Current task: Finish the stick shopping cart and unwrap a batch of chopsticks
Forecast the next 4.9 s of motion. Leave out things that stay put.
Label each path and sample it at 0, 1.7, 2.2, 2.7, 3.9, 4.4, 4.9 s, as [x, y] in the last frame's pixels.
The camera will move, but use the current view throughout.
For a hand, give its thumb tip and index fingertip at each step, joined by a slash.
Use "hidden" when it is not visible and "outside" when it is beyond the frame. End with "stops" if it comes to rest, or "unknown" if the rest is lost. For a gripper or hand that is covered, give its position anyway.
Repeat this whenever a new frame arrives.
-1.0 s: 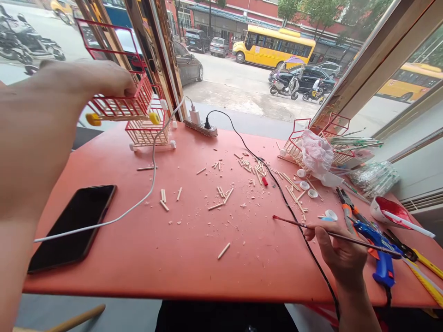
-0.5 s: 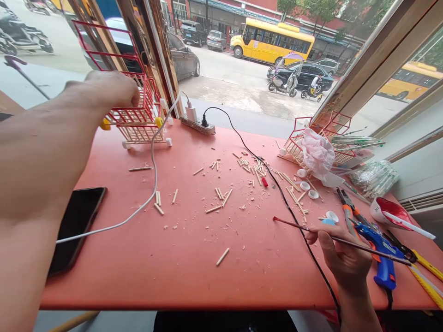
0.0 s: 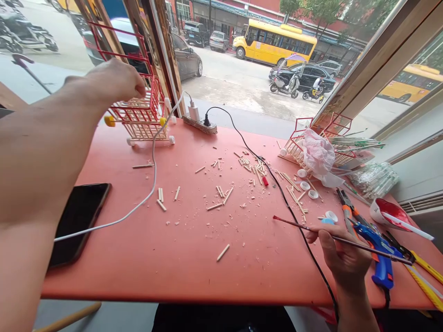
thin paintbrush: [341, 239] outside [407, 237] hidden hidden hidden hidden
bundle of wrapped chopsticks: [358, 146] [358, 146] [358, 146] [358, 146] [358, 146] [358, 146] [336, 141]
right hand: [319, 228]/[311, 230] outside [399, 229]/[389, 223] [402, 241]/[405, 226] [342, 153]/[347, 130] unknown

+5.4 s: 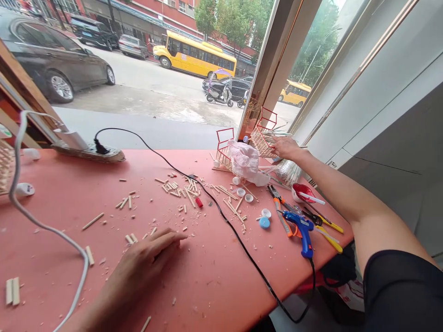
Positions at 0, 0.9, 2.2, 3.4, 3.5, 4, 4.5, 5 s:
bundle of wrapped chopsticks: [273, 140] [265, 146] [268, 147] [212, 204] [206, 206] [201, 220] [182, 216] [119, 206]
left hand: [179, 241]/[187, 242] [178, 242]/[187, 242] [181, 239]/[189, 242] [176, 231]/[184, 212] [172, 231]/[182, 206] [189, 246]/[190, 205] [189, 254]/[185, 246] [143, 217]/[134, 213]
right hand: [270, 152]/[269, 151] [263, 153]/[257, 140] [260, 154]/[257, 152] [177, 214]/[189, 206] [171, 218]/[181, 208] [175, 224]/[183, 222] [153, 225]/[167, 217] [137, 259]/[164, 252]

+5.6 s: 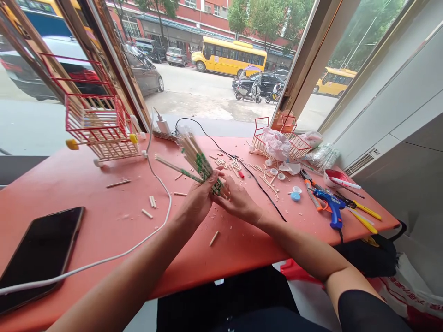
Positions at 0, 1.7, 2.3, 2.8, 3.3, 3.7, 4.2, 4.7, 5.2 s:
bundle of wrapped chopsticks: [201, 166] [231, 183] [171, 202] [208, 201] [239, 201] [237, 173] [208, 178] [200, 184] [188, 170]
white charging cable: [166, 219] [144, 223] [141, 213] [150, 218] [149, 219] [152, 216] [162, 216] stops
left hand: [223, 170]/[222, 176] [77, 129]/[96, 130] [88, 132]/[102, 131] [112, 135]/[126, 136] [134, 139]/[146, 143] [147, 141]/[158, 147] [225, 177]/[222, 181] [219, 170]/[215, 175] [209, 162]/[205, 170]
right hand: [208, 198]/[212, 178] [244, 195]/[247, 190] [198, 204]/[201, 204] unknown

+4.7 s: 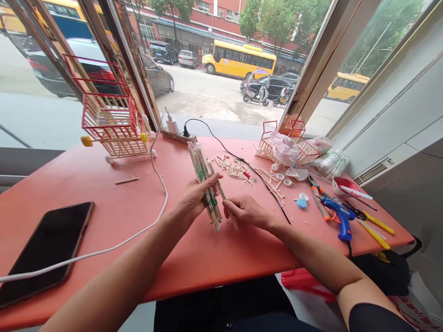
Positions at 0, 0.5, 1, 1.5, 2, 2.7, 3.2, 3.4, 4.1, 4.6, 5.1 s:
bundle of wrapped chopsticks: [206, 186] [195, 172] [216, 189] [226, 195] [224, 203] [224, 202] [217, 197] [218, 196] [222, 198] [219, 194] [177, 165]
bare wooden chopsticks: hidden hidden hidden [260, 177] [268, 203] [264, 204] [265, 199] [267, 199] [275, 188] [266, 190] [304, 169]
clear green-printed chopstick wrapper: hidden hidden hidden hidden [210, 238] [234, 240] stops
clear green-printed chopstick wrapper: hidden hidden hidden hidden hidden hidden hidden hidden [255, 179] [248, 177] [222, 161]
left hand: [225, 173]/[221, 178] [216, 165]/[211, 173] [239, 183]/[233, 193] [247, 199]/[237, 209] [247, 200]/[241, 201] [247, 202]/[243, 196] [242, 194]/[231, 200] [242, 193]/[231, 197] [245, 197]/[229, 201] [240, 194]/[228, 198] [199, 163]/[193, 168]
right hand: [222, 203]/[227, 219] [215, 210]/[223, 227] [236, 181]/[235, 196] [290, 145]/[284, 158] [254, 166]/[250, 174] [244, 172]/[252, 181] [248, 170]/[256, 172] [253, 164]/[260, 173] [279, 147]/[273, 159] [266, 159]/[256, 166] [331, 138]/[317, 155]

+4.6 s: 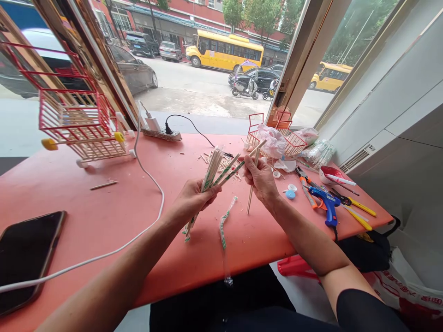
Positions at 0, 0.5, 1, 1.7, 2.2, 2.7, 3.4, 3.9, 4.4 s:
bundle of wrapped chopsticks: [204, 191] [156, 163] [170, 180] [197, 192] [201, 194] [180, 183] [201, 194] [199, 197] [203, 199]
bare wooden chopsticks: [253, 183] [290, 160] [264, 184] [262, 177] [254, 180] [289, 161] [249, 191] [255, 183] [262, 177]
clear green-printed chopstick wrapper: [234, 171] [205, 157] [214, 184] stops
clear green-printed chopstick wrapper: hidden hidden hidden [231, 172] [228, 176] [221, 170] hidden hidden [203, 190]
left hand: [226, 189]/[215, 194] [181, 160]/[175, 165] [193, 182]/[185, 183] [222, 190]/[217, 195] [224, 192]/[219, 198] [203, 184]/[197, 192] [224, 181]/[222, 188] [227, 188]/[217, 195] [230, 194]/[223, 199]
right hand: [249, 152]/[242, 159] [314, 127]/[302, 144] [254, 141]/[254, 153] [254, 143]/[251, 153] [245, 152]/[238, 163] [305, 129]/[291, 145] [233, 156]/[235, 167] [240, 152]/[240, 161] [261, 138]/[255, 151]

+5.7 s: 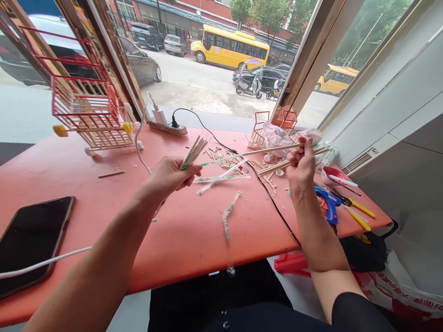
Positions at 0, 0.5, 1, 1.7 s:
bundle of wrapped chopsticks: [182, 168] [180, 170] [210, 191] [209, 187]
bare wooden chopsticks: [291, 160] [278, 165] [249, 190] [254, 180]
left hand: [205, 170]/[197, 179] [200, 165]/[194, 172] [239, 183]/[226, 195] [232, 184]/[226, 194]
right hand: [309, 128]/[297, 141] [291, 126]/[287, 150] [231, 160]/[240, 170] [256, 141]/[250, 154]

